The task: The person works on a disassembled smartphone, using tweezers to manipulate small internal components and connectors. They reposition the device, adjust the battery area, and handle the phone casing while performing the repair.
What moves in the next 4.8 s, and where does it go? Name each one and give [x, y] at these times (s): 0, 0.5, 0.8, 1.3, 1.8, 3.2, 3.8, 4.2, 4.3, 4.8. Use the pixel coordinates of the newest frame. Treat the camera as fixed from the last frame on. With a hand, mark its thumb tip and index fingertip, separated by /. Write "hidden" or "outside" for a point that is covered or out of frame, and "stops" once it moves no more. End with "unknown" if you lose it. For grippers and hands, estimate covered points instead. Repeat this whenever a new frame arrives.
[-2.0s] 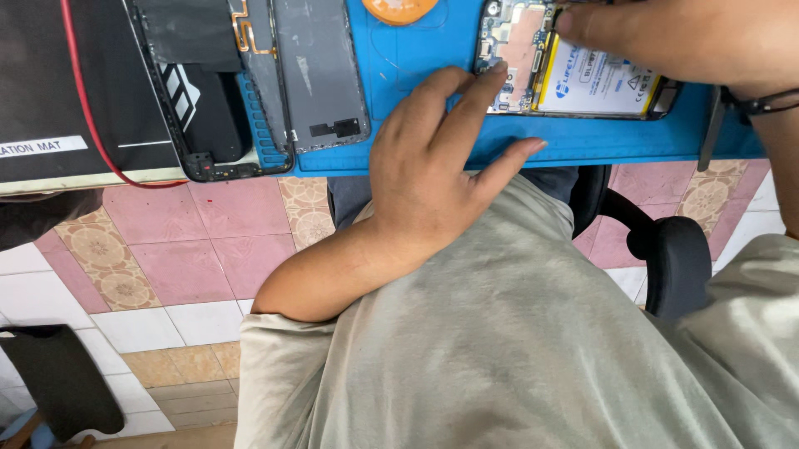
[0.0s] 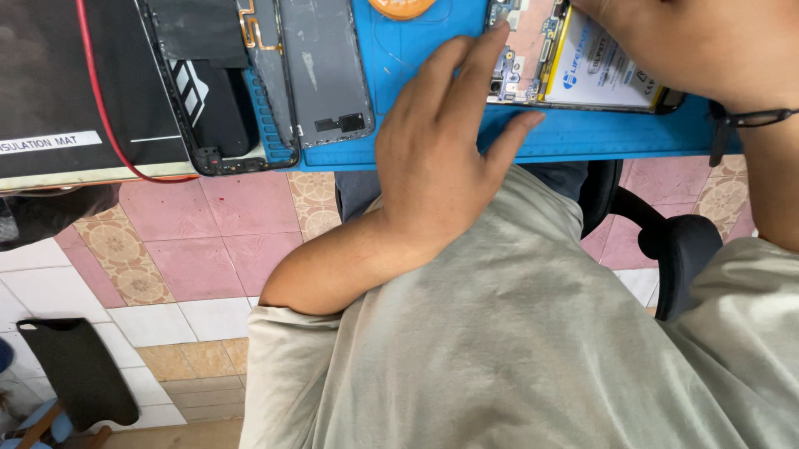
opened smartphone with exposed battery: [589, 52] [585, 56] [568, 56] [557, 49] [553, 46] [596, 34] [601, 37] [593, 48] stops
left hand: [537, 118]/[495, 36] [541, 121]/[495, 50] [538, 128]/[497, 50] [539, 134]/[490, 45] [540, 144]/[494, 47] [505, 156]/[493, 78] [507, 159]/[496, 85] [520, 143]/[449, 39] [520, 145]/[459, 34] [549, 154]/[514, 51]

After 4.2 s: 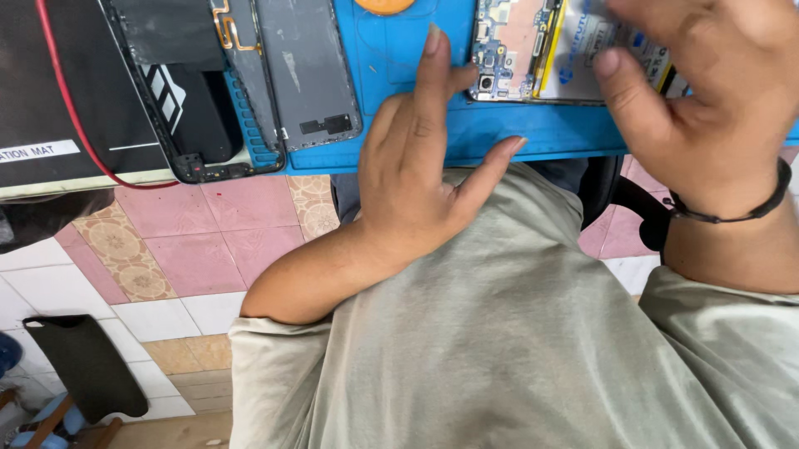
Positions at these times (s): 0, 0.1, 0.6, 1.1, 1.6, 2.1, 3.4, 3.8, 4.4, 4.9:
opened smartphone with exposed battery: [582, 45] [582, 45] [585, 38] [591, 37] [593, 31] [591, 34] [582, 40] [587, 37] stops
left hand: [508, 145]/[423, 40] [508, 146]/[432, 35] [541, 153]/[501, 46] [537, 155]/[504, 45] [545, 161]/[506, 37] [541, 158]/[503, 42] [546, 172]/[506, 39] [549, 163]/[507, 42] stops
right hand: [586, 95]/[579, 60] [589, 96]/[578, 64] [564, 106]/[534, 80] [540, 116]/[536, 78] [521, 107]/[539, 48] [518, 121]/[534, 49] unknown

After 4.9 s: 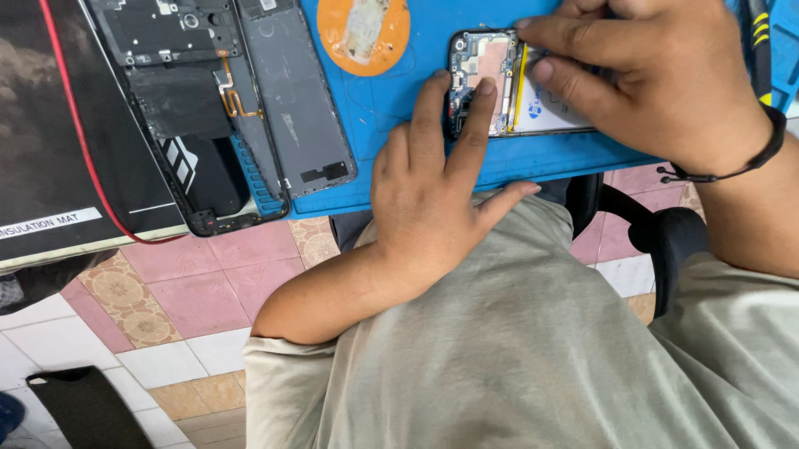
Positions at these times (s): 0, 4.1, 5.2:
right hand: [548, 67]/[541, 38] [504, 22]/[485, 19] [491, 39]/[486, 31]

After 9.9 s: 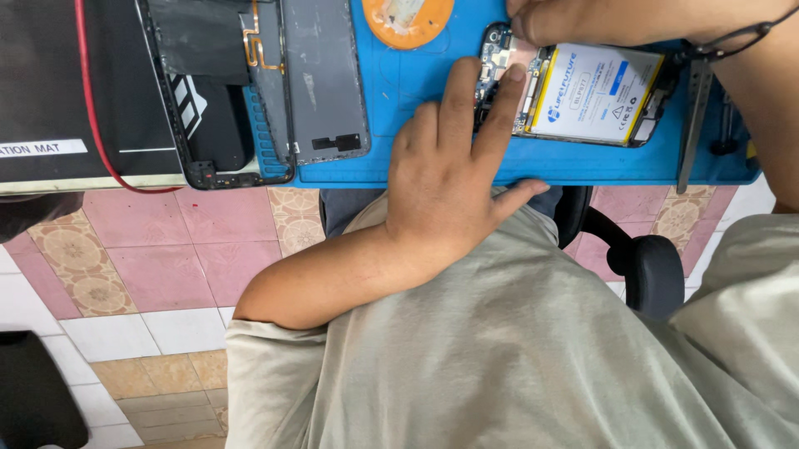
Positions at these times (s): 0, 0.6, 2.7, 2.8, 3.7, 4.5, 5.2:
left hand: [535, 190]/[515, 73] [543, 189]/[520, 73] [530, 168]/[484, 106] [530, 166]/[481, 104] [534, 165]/[487, 90] [530, 167]/[490, 90] [529, 178]/[494, 87]

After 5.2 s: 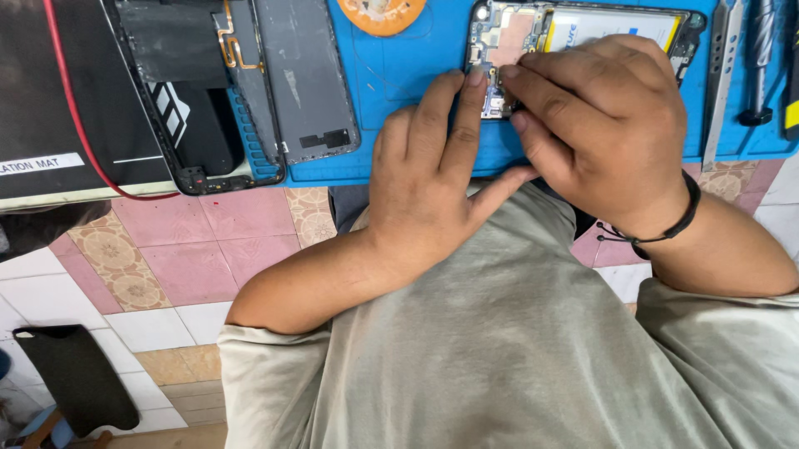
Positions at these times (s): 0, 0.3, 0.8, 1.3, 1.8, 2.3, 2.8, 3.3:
right hand: [528, 115]/[509, 85] [527, 107]/[504, 88] [527, 113]/[503, 89] [511, 123]/[510, 81] [518, 115]/[506, 71] [518, 106]/[507, 69] [524, 110]/[507, 79] [523, 103]/[504, 75]

